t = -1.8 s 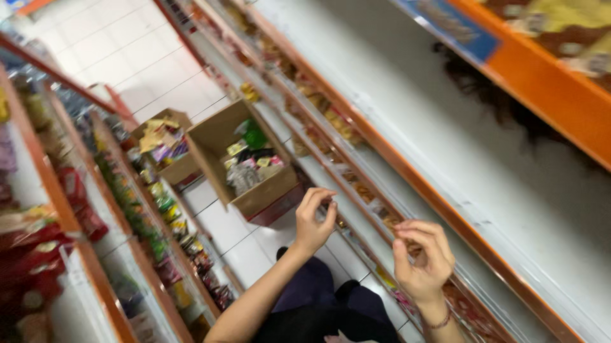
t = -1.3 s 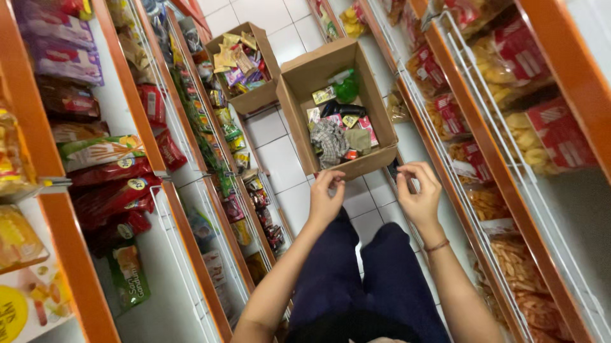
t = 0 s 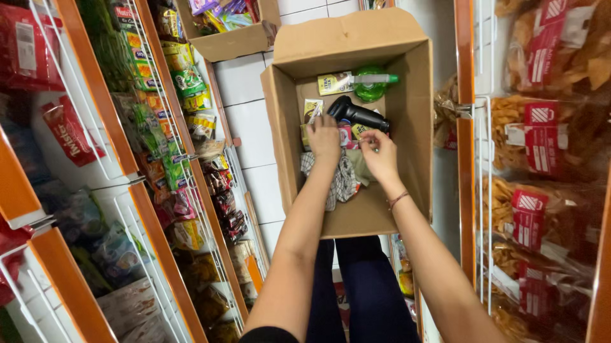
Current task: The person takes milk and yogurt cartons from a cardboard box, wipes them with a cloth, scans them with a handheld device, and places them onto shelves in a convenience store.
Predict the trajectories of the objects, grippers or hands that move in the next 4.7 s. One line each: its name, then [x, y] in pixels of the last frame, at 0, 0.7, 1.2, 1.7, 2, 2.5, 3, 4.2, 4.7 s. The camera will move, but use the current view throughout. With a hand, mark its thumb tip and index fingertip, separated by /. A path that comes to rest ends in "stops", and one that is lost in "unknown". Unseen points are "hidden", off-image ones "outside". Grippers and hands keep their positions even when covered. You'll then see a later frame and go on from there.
small pink strawberry yogurt drink carton: [345, 134] [394, 141] [403, 167] [402, 186] [439, 269] hidden hidden hidden outside
olive green cloth: [361, 168] [361, 168] [374, 161] [336, 138] outside hidden hidden hidden [440, 340]
checkered cloth: [336, 179] [345, 171] stops
left hand: [332, 129]/[330, 121] [363, 126]/[363, 125] [365, 152]/[367, 155] [330, 164]/[311, 124] [427, 324]/[431, 239] outside unknown
right hand: [363, 140]/[362, 135] [398, 132]/[389, 128] [411, 157]/[401, 151] [435, 176]/[405, 154] [418, 259]/[402, 192] outside unknown

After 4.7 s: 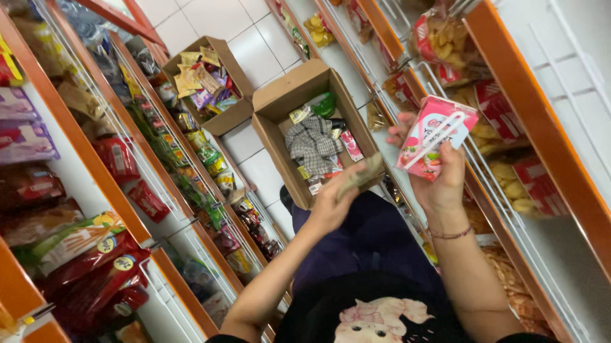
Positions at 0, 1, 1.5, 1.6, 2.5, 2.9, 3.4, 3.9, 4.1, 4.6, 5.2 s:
small pink strawberry yogurt drink carton: [436, 138] [391, 157] [379, 150] [375, 147] [365, 182] [375, 145] [369, 139] [345, 181] [354, 164] [391, 140] [391, 136]
olive green cloth: [361, 175] [348, 144] stops
checkered cloth: [313, 146] [314, 141] [328, 133] [329, 135] [324, 161] [305, 201] [313, 223] [286, 208] [279, 197] [318, 181] [317, 154]
left hand: [354, 193]/[357, 171] [311, 150]/[309, 135] [333, 166]/[329, 147] [344, 175]/[343, 154] [352, 183]/[348, 165] [314, 187]/[309, 168] [346, 202]/[346, 191] [339, 182]/[321, 141] [344, 171]/[326, 143] [354, 195]/[353, 181] [343, 153]/[332, 154]
right hand: [443, 148]/[422, 112] [397, 153]/[386, 147] [379, 146]/[381, 129] [377, 143]/[373, 124] [367, 146]/[345, 132] [407, 135]/[358, 119] [378, 140]/[366, 120] [354, 160]/[340, 150] [364, 162]/[346, 163] [403, 139]/[382, 110] [396, 138]/[386, 121]

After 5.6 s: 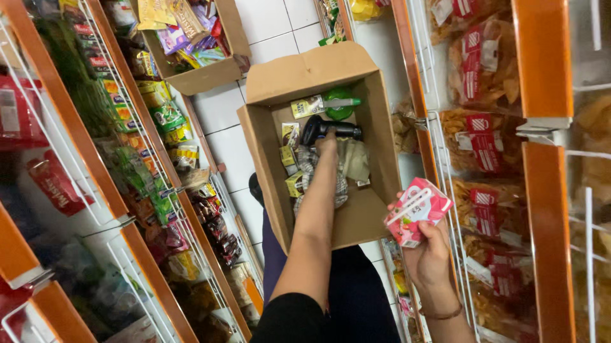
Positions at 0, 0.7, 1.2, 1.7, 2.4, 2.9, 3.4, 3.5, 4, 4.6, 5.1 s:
small pink strawberry yogurt drink carton: [417, 212] [420, 194] [433, 186] [444, 187] [425, 218] outside outside outside hidden hidden hidden
black handheld barcode scanner: [327, 130] [326, 169] outside [334, 219] [315, 141] [312, 182] [312, 182] [312, 182] [312, 182] hidden hidden
left hand: [334, 122]/[327, 130] [326, 182]/[327, 167] outside/[373, 292] [337, 249]/[319, 197] [321, 158]/[315, 137] outside outside outside unknown
right hand: [423, 220]/[417, 189] [415, 195]/[427, 163] [425, 189]/[436, 156] [436, 184]/[454, 162] [432, 234]/[446, 196] outside/[523, 327] outside outside unknown

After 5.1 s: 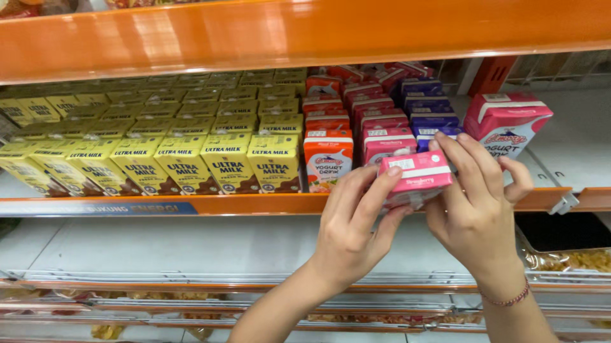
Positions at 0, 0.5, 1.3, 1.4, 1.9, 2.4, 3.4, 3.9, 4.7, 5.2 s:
small pink strawberry yogurt drink carton: [415, 179] [402, 167] [391, 180] [377, 184] [369, 177] [383, 182] [490, 209] [557, 185] [484, 197] hidden
blue yogurt drink carton: [434, 143] [434, 143] [434, 143] [434, 143] [448, 158] [439, 159] [401, 195] stops
left hand: [404, 208]/[389, 168] [398, 197]/[383, 148] [389, 198]/[369, 177] [383, 201]/[357, 182] [383, 205]/[342, 171] [383, 202]/[361, 179] [465, 246]/[467, 201] [439, 200]/[463, 173] [430, 207]/[448, 175] outside
right hand: [439, 186]/[436, 148] [446, 176]/[445, 146] [422, 179]/[424, 146] [411, 177]/[425, 145] [409, 175]/[431, 140] [436, 174]/[447, 141] [473, 227]/[498, 183] [547, 196]/[569, 179] [486, 207]/[503, 191] [429, 327]/[454, 323]

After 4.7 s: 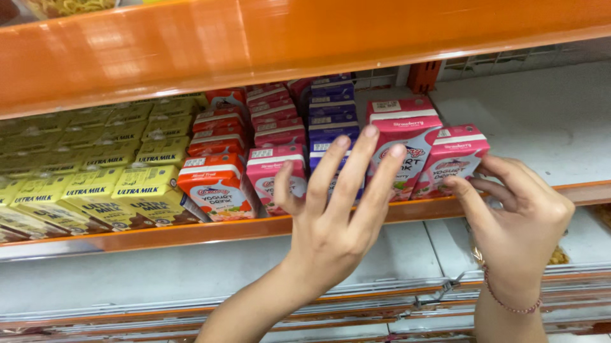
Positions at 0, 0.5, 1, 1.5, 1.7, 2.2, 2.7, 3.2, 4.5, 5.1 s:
yellow Ultra Milk carton: hidden hidden hidden outside outside outside outside [72, 342] outside outside
left hand: [378, 186]/[395, 148] [318, 335]/outside outside outside outside outside outside outside outside outside
right hand: [452, 174]/[473, 154] [374, 322]/[401, 316] outside outside [141, 341]/[139, 339] [163, 340]/[160, 338] outside/[109, 340] outside/[93, 337] outside outside

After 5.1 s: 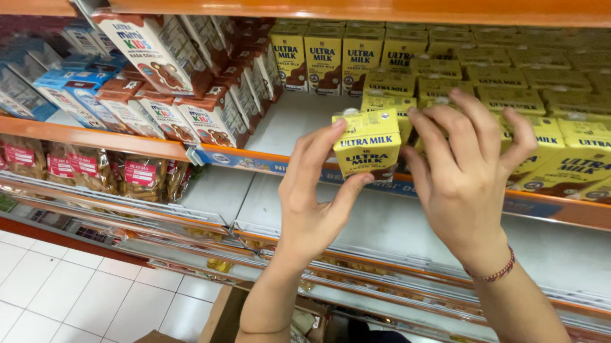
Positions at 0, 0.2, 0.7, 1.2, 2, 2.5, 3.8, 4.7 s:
olive green cloth: [289, 318] [289, 318] [289, 318] [289, 318] [289, 318] [289, 318] [289, 318] [316, 323]
yellow Ultra Milk carton: [367, 145] [369, 139] [397, 125] [394, 130] hidden hidden hidden hidden
yellow Ultra Milk carton: [244, 314] [244, 314] [244, 314] [244, 314] [244, 314] [244, 314] [244, 319] [292, 329]
left hand: [368, 173]/[338, 127] [371, 169]/[343, 122] [386, 156]/[375, 108] [382, 157]/[377, 106] [310, 260]/[303, 243] outside [259, 317]/[252, 320] [303, 315]/[300, 310]
right hand: [408, 149]/[416, 116] [411, 148]/[415, 113] [428, 148]/[441, 113] [417, 150]/[437, 115] [359, 248]/[372, 244] [273, 297]/[268, 290] [283, 329]/[278, 320] [313, 331]/[311, 328]

